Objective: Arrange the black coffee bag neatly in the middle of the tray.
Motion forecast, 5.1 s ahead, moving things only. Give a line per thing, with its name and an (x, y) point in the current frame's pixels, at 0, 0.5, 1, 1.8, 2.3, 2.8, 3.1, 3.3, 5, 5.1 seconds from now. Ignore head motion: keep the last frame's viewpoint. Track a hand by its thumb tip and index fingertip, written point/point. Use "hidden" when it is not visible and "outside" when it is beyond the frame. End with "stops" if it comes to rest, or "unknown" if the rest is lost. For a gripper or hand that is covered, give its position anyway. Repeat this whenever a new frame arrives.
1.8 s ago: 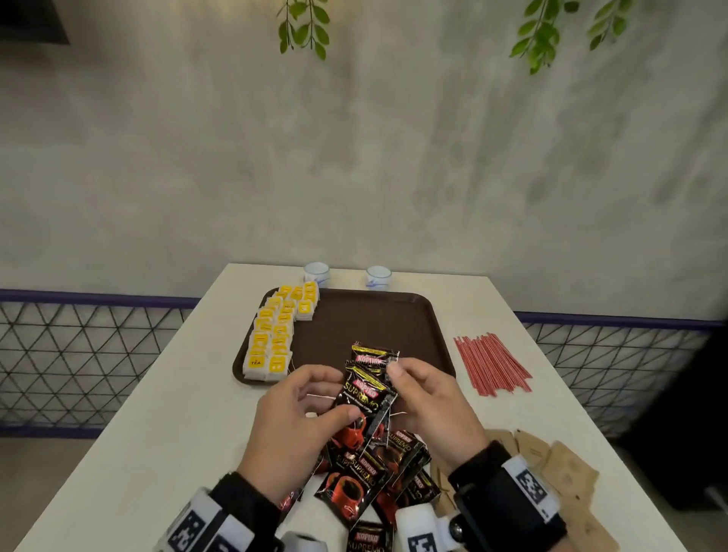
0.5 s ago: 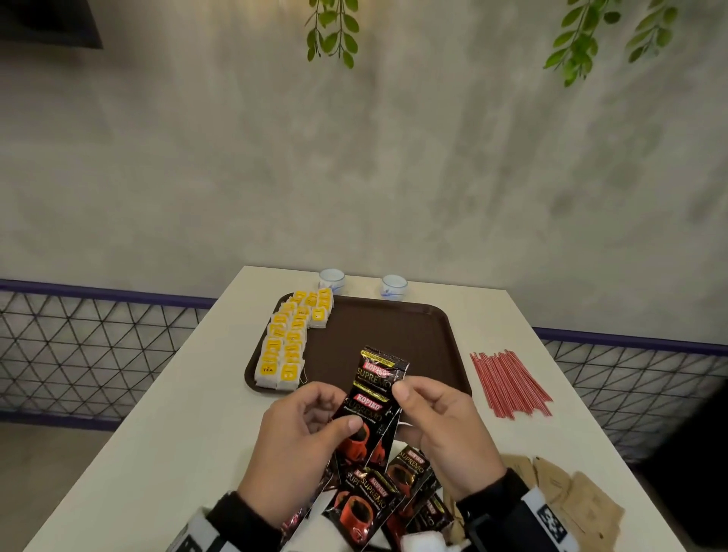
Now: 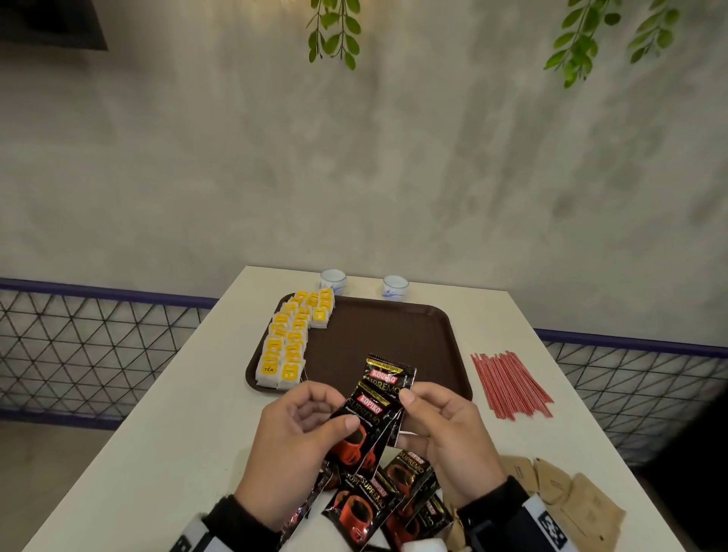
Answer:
stack of black coffee sachets: (371, 414) (368, 414) (376, 419) (376, 421) (371, 412) (361, 385) hidden hidden (342, 311) (342, 311)
left hand: (363, 425)/(347, 406) (362, 417)/(337, 402) (366, 414)/(341, 407) (369, 429)/(344, 414) (362, 423)/(347, 402) (360, 397)/(348, 376) unknown
right hand: (403, 392)/(389, 399) (399, 413)/(385, 407) (409, 398)/(388, 401) (417, 391)/(390, 401) (395, 389)/(375, 381) (370, 398)/(370, 382) unknown

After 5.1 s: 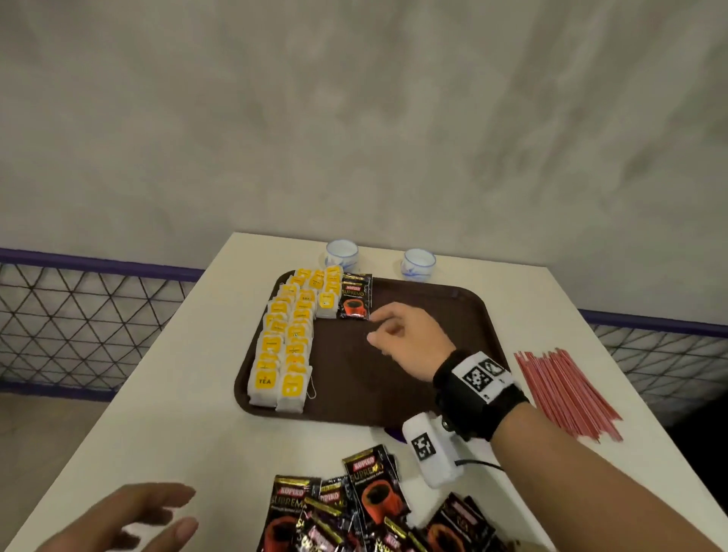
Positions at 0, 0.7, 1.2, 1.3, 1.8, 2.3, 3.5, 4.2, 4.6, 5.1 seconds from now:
stack of black coffee sachets: (324, 524) (311, 507) (325, 432) (327, 423) (335, 424) (359, 421) (335, 455) (344, 453) (344, 447) (351, 410)

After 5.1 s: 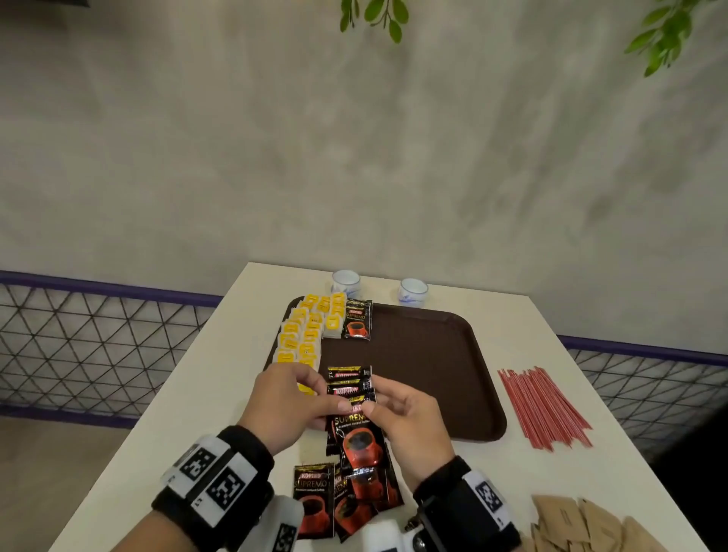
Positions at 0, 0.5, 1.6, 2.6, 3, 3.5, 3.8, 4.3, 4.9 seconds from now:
stack of black coffee sachets: (354, 418) (356, 399) (360, 335) (360, 345) stops
left hand: (351, 407)/(324, 399) (355, 380)/(331, 380) (367, 354)/(367, 341) (368, 353)/(358, 329) (361, 351)/(349, 330) (361, 356)/(349, 331) (360, 358)/(349, 332) (362, 356)/(349, 332) (332, 403)/(329, 384)
right hand: (358, 406)/(359, 378) (368, 391)/(364, 366) (372, 333)/(375, 328) (370, 337)/(374, 333) (373, 335)/(383, 331) (365, 364)/(374, 346) (363, 361)/(373, 344) (366, 359)/(376, 343) (386, 366)/(392, 361)

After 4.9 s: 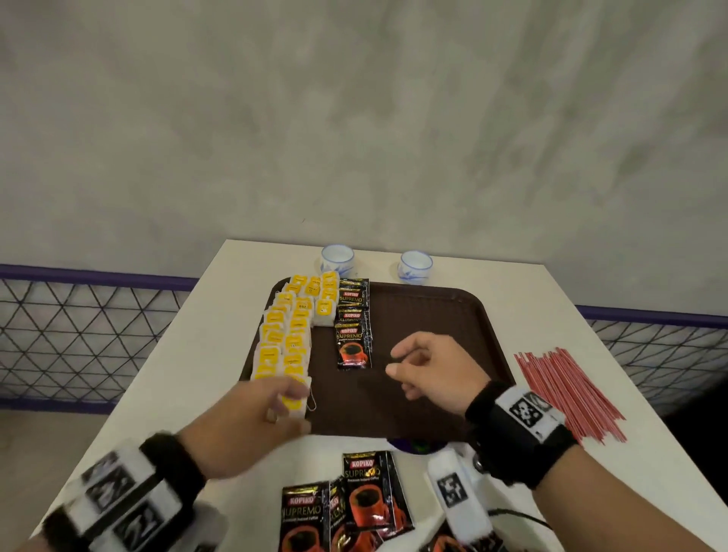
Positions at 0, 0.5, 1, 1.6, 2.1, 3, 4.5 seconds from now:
stack of black coffee sachets: (371, 492) (360, 461) (396, 429) (409, 430) (387, 419) (383, 421) (374, 425)
left hand: (319, 422)/(317, 395) (317, 540)/(316, 463) (285, 551)/(285, 481) (303, 549)/(286, 500) (341, 480)/(322, 494) (373, 433)/(366, 421) (348, 418)/(356, 391)
right hand: (386, 367)/(393, 360) (352, 514)/(386, 457) (387, 468)/(392, 450) (423, 471)/(409, 441) (419, 453)/(414, 417) (396, 448)/(387, 416) (379, 427)/(382, 433)

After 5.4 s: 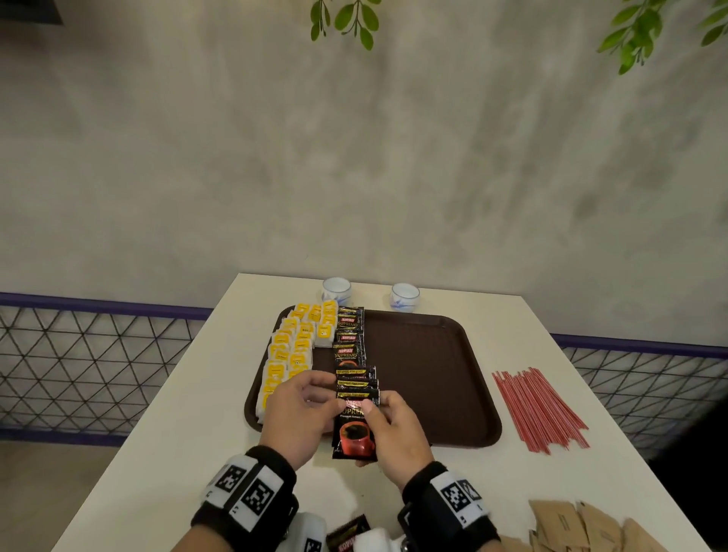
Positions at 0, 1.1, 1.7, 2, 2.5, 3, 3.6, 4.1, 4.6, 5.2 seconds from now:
stack of black coffee sachets: (356, 414) (352, 387) (351, 381) (350, 380) (350, 380) (348, 366) stops
stack of black coffee sachets: (349, 534) (349, 534) (349, 534) (349, 534) (349, 534) (349, 534) (352, 535) (428, 455) (450, 460) (373, 447)
left hand: (343, 402)/(336, 381) (343, 370)/(334, 362) (338, 364)/(328, 359) (339, 362)/(329, 357) (343, 358)/(327, 351) (311, 495)/(309, 469) outside outside (365, 529)/(371, 514) (372, 456)/(363, 413)
right hand: (363, 401)/(360, 405) (364, 375)/(367, 373) (361, 369)/(364, 367) (359, 368)/(363, 366) (361, 368)/(366, 367) (363, 452)/(366, 440) outside/(346, 485) (421, 470)/(413, 449) (457, 473)/(445, 441) (389, 459)/(379, 422)

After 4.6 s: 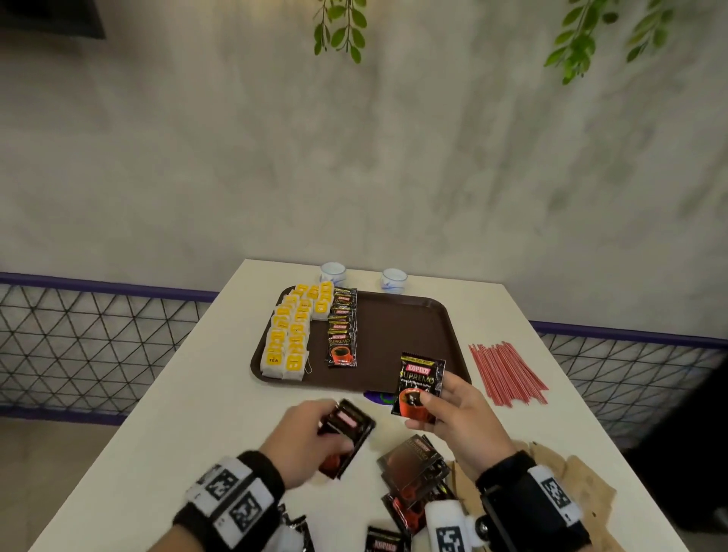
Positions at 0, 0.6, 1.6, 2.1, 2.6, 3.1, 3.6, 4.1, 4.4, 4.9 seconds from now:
stack of black coffee sachets: (417, 388) (355, 373) (352, 351) (347, 357) (343, 355) (342, 352) (340, 355) (339, 362) stops
small bunch of black coffee sachets: (414, 470) (414, 470) (414, 470) (414, 470) (414, 470) (414, 470) (414, 470) (414, 470) (411, 479) (393, 468)
loose pile of black coffee sachets: (384, 541) (384, 541) (384, 541) (384, 541) (384, 541) (384, 541) (384, 541) (384, 541) outside (363, 550)
left hand: (347, 438)/(353, 427) (354, 378)/(347, 344) (328, 355)/(330, 339) (339, 361)/(340, 346) (342, 363)/(343, 346) (342, 359)/(325, 327) (338, 355)/(325, 320) (305, 544)/(310, 468) outside/(383, 530) outside
right hand: (421, 395)/(412, 371) (367, 382)/(360, 355) (360, 355)/(353, 335) (348, 362)/(346, 341) (341, 369)/(351, 341) (344, 363)/(358, 342) (352, 358)/(370, 331) (401, 411)/(405, 391) (421, 519)/(392, 442) (408, 472)/(376, 444)

